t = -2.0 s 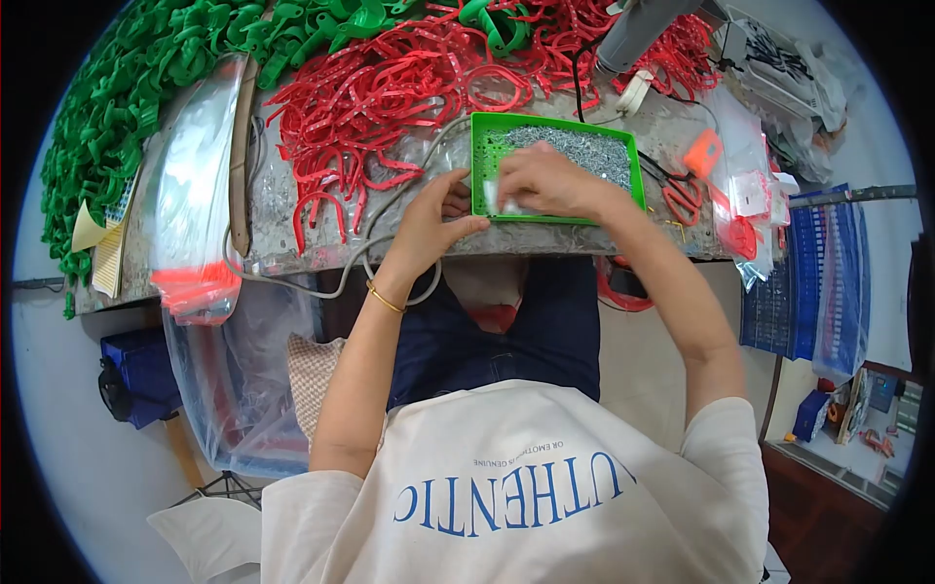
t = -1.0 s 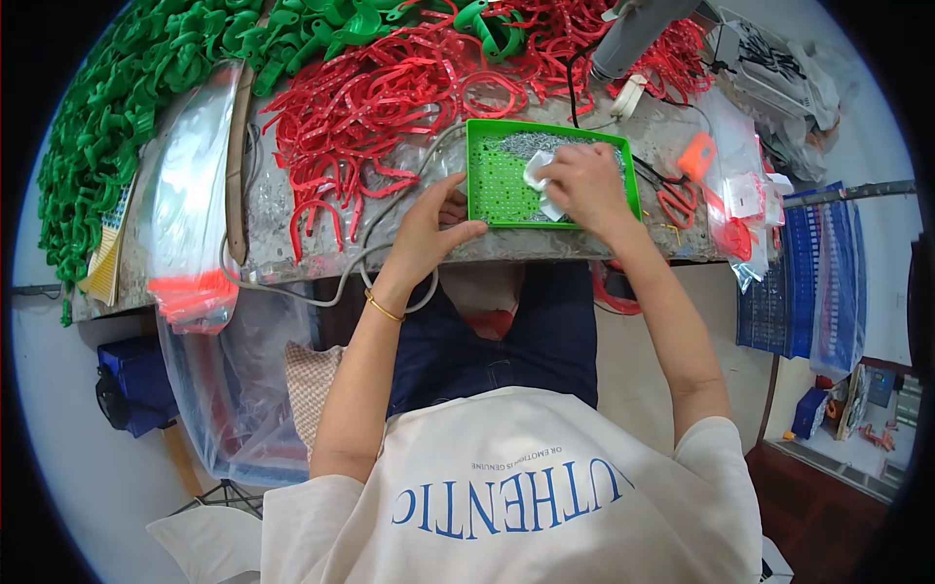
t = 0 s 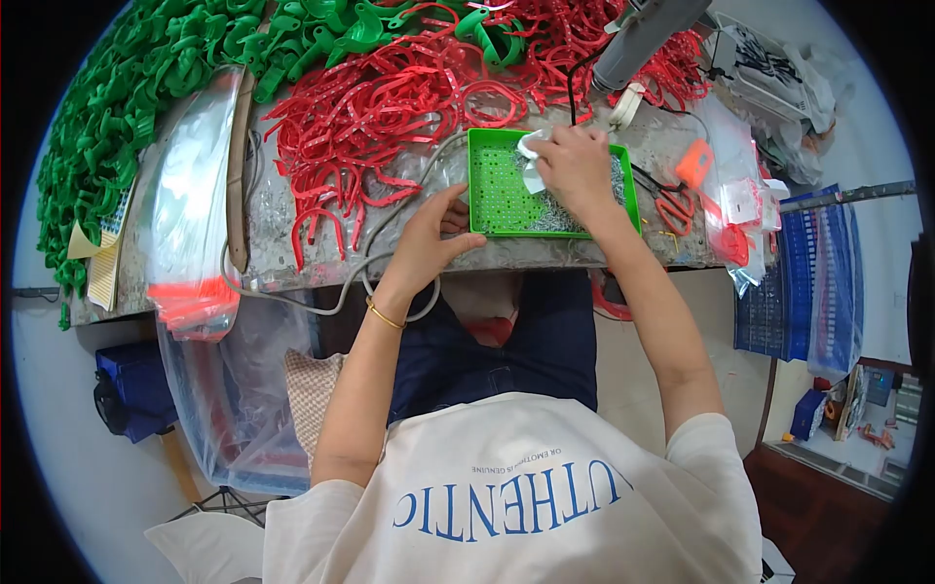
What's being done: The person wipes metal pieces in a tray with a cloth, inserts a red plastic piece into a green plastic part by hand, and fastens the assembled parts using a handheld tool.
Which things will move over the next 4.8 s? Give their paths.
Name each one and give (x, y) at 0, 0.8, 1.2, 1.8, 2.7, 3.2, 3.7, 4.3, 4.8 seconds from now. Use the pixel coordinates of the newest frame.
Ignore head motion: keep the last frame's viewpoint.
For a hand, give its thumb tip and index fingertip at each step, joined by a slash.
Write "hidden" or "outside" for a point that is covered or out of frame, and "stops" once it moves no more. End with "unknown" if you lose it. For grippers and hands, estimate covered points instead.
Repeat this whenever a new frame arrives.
white cloth: (532, 155) (487, 161) (489, 162) (503, 184) (488, 217) (535, 219) (519, 180) (594, 161) (602, 198)
right hand: (534, 159)/(522, 147) (501, 163)/(487, 151) (506, 166)/(489, 154) (518, 176)/(500, 166) (502, 214)/(492, 219) (549, 225)/(540, 221) (528, 180)/(521, 170) (606, 155)/(580, 144) (610, 180)/(592, 176)

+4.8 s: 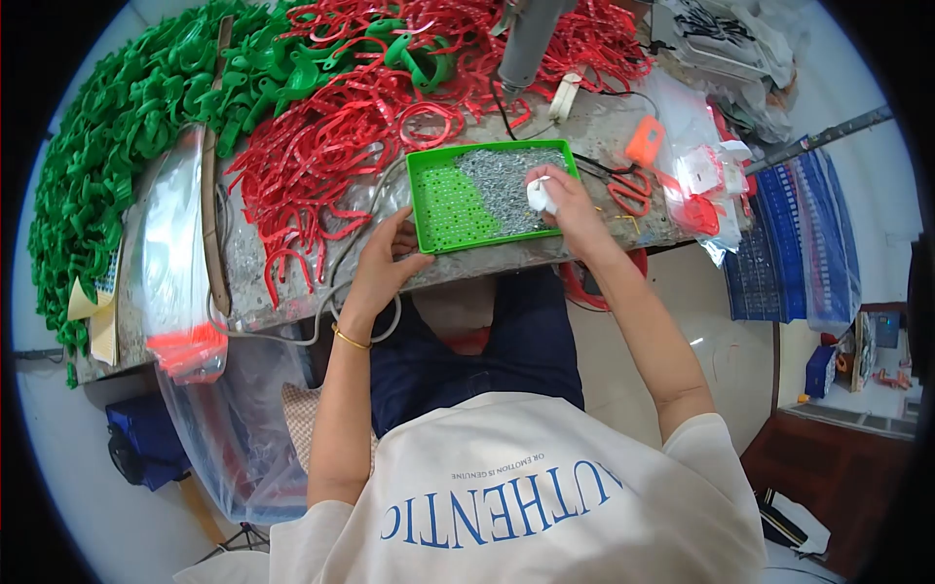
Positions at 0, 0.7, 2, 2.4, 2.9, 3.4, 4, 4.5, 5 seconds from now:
white cloth: (541, 194) (578, 143) stops
green plastic jaw part: hidden hidden hidden (276, 75) (283, 78) (386, 269) (301, 316) (327, 374) (311, 374)
left hand: (429, 260)/(412, 209) (430, 261)/(412, 209) (421, 265)/(415, 226) (374, 236)/(364, 202) (294, 99)/(283, 93) (374, 318)/(384, 299) (283, 325)/(323, 283) (303, 363)/(346, 328) (276, 386)/(328, 329)
right hand: (546, 176)/(528, 175) (583, 129)/(589, 123) (624, 201)/(633, 202) (612, 176)/(624, 180) (518, 258)/(534, 256) (430, 235)/(421, 217) (331, 324)/(319, 263) (295, 259)/(303, 244) (287, 256)/(299, 242)

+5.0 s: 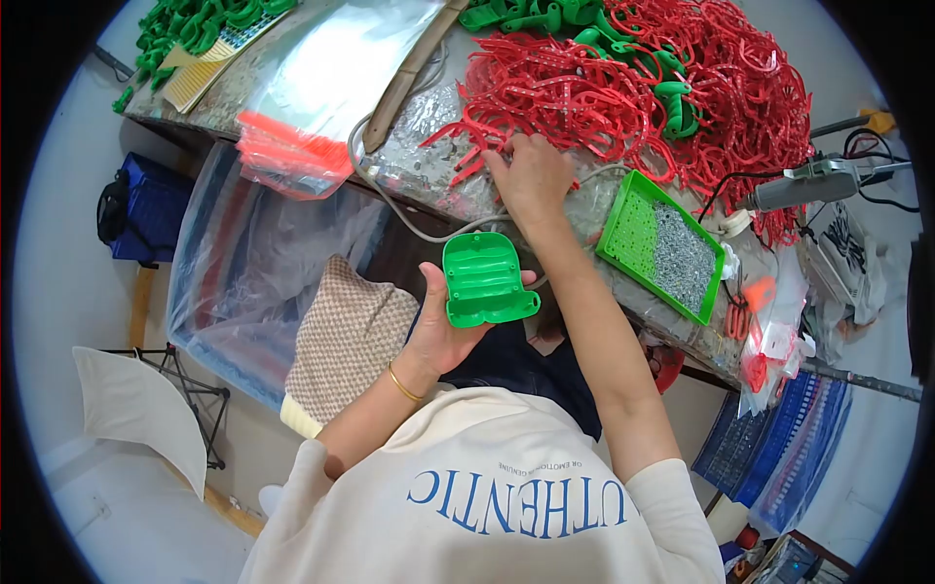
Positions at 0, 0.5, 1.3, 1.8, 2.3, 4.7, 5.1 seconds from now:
green plastic jaw part: (485, 279) (469, 267) (610, 269) (654, 281) (659, 261) (650, 276) (645, 273)
red U-shaped plastic piece: (482, 156) (475, 146) (597, 227) (640, 249) (666, 234) (646, 246) (642, 246)
left hand: (416, 259)/(507, 249) (438, 272)/(473, 234) (583, 252)/(604, 241) (644, 274)/(640, 235) (659, 278)/(642, 212) (649, 305)/(638, 228) (640, 294)/(636, 230)
right hand: (490, 155)/(510, 153) (482, 140)/(494, 139) (630, 233)/(632, 224) (664, 273)/(668, 263) (675, 268)/(677, 252) (658, 267)/(656, 265) (654, 271)/(654, 266)

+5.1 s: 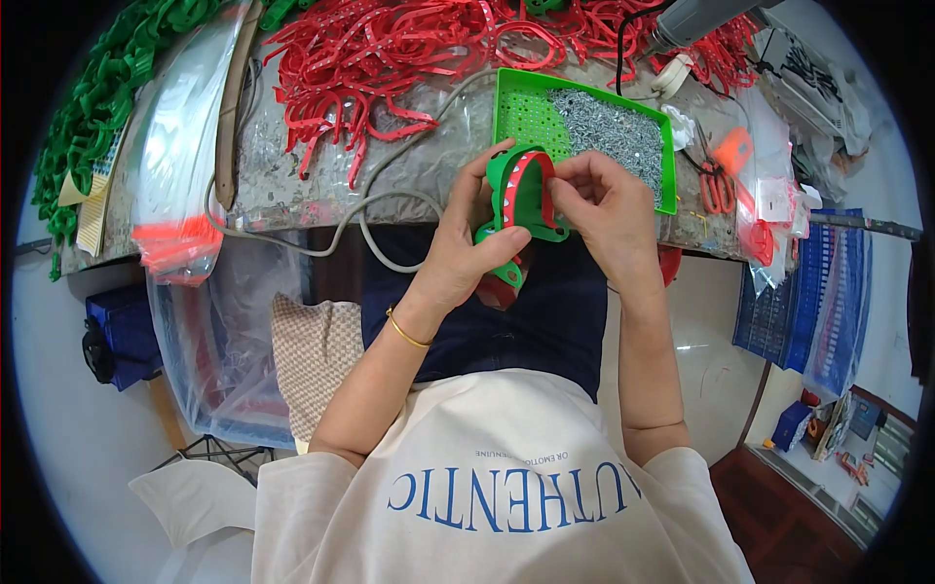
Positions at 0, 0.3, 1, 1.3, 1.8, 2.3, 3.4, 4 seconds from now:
green plastic jaw part: (520, 204) (520, 219) (520, 241) (535, 266) (543, 266) (536, 255) (528, 248) (527, 250)
red U-shaped plastic piece: (529, 159) (523, 162) (524, 190) (544, 220) (552, 220) (541, 208) (531, 205) (531, 205)
gray electric screwdriver: (697, 18) (697, 18) (697, 18) (697, 18) (660, 9) (751, 72) (639, 101) (679, 115)
left hand: (529, 233)/(505, 145) (487, 212)/(534, 180) (480, 235)/(529, 180) (504, 262)/(543, 207) (514, 256)/(553, 214) (504, 236)/(548, 209) (492, 228)/(553, 231) (491, 229)/(552, 231)
right hand: (557, 183)/(557, 176) (567, 202)/(552, 154) (567, 222)/(544, 184) (763, 48)/(771, 30) outside (698, 19)/(681, 15) (570, 94)/(579, 93) (597, 92)/(601, 89)

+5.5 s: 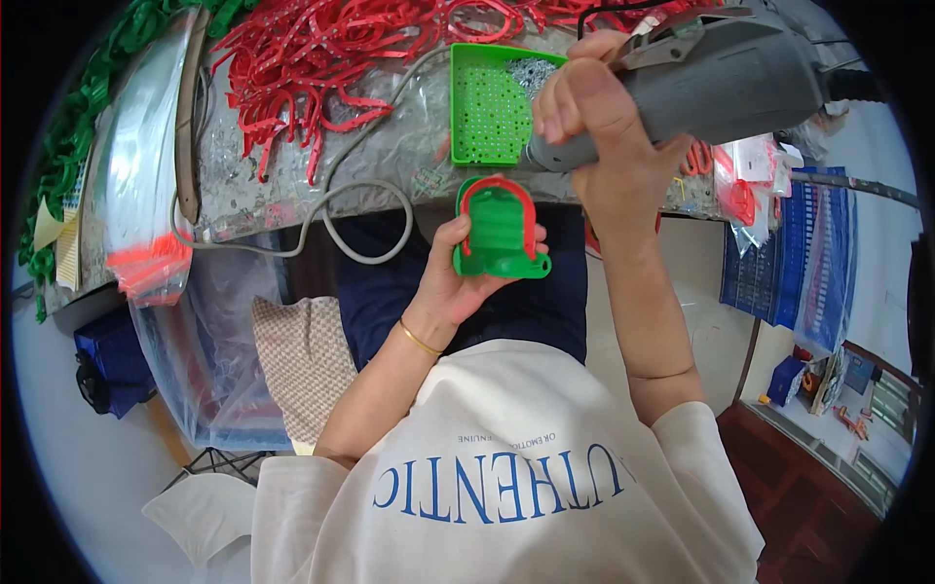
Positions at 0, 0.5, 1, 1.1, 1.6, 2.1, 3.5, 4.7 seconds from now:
green plastic jaw part: (497, 231) (493, 227) (487, 227) (487, 226) (486, 226) (489, 227) (484, 227) (552, 141)
red U-shaped plastic piece: (497, 182) (494, 180) (488, 180) (487, 180) (487, 179) (490, 180) (483, 179) (557, 87)
gray electric screwdriver: (694, 95) (598, 62) (594, 65) (594, 62) (597, 67) (669, 133) (674, 157) (756, 86)
left hand: (462, 212)/(521, 200) (449, 208)/(518, 202) (440, 201)/(513, 199) (439, 200)/(512, 199) (439, 200)/(511, 199) (444, 201)/(512, 198) (435, 204)/(503, 194) (512, 96)/(578, 106)
right hand: (557, 67)/(565, 58) (521, 64)/(528, 63) (512, 67)/(521, 65) (513, 67)/(522, 65) (514, 68)/(521, 67) (570, 121)/(574, 116) (583, 142)/(580, 133) (685, 38)/(689, 41)

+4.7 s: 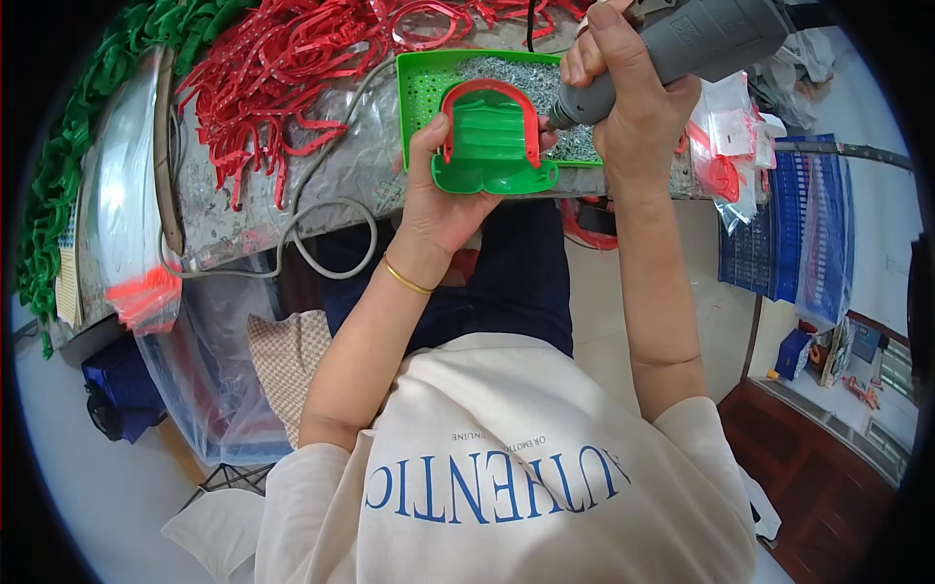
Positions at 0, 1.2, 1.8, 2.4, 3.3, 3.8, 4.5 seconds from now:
green plastic jaw part: (489, 142) (446, 238) (453, 239) (449, 236) (441, 240) (444, 243) (448, 253)
red U-shaped plastic piece: (488, 86) (443, 185) (446, 190) (445, 188) (435, 191) (437, 193) (443, 204)
gray electric screwdriver: (690, 47) (575, 48) (545, 57) (543, 56) (601, 153) (602, 175) (729, 135)
left hand: (438, 105)/(517, 101) (398, 217)/(461, 184) (383, 218)/(455, 181) (382, 220)/(454, 190) (373, 229)/(458, 206) (374, 233)/(457, 209) (401, 233)/(465, 217)
right hand: (597, 9)/(606, 12) (487, 51)/(495, 47) (467, 63)/(481, 60) (466, 64)/(477, 62) (484, 168)/(487, 155) (493, 184)/(492, 178) (566, 95)/(567, 84)

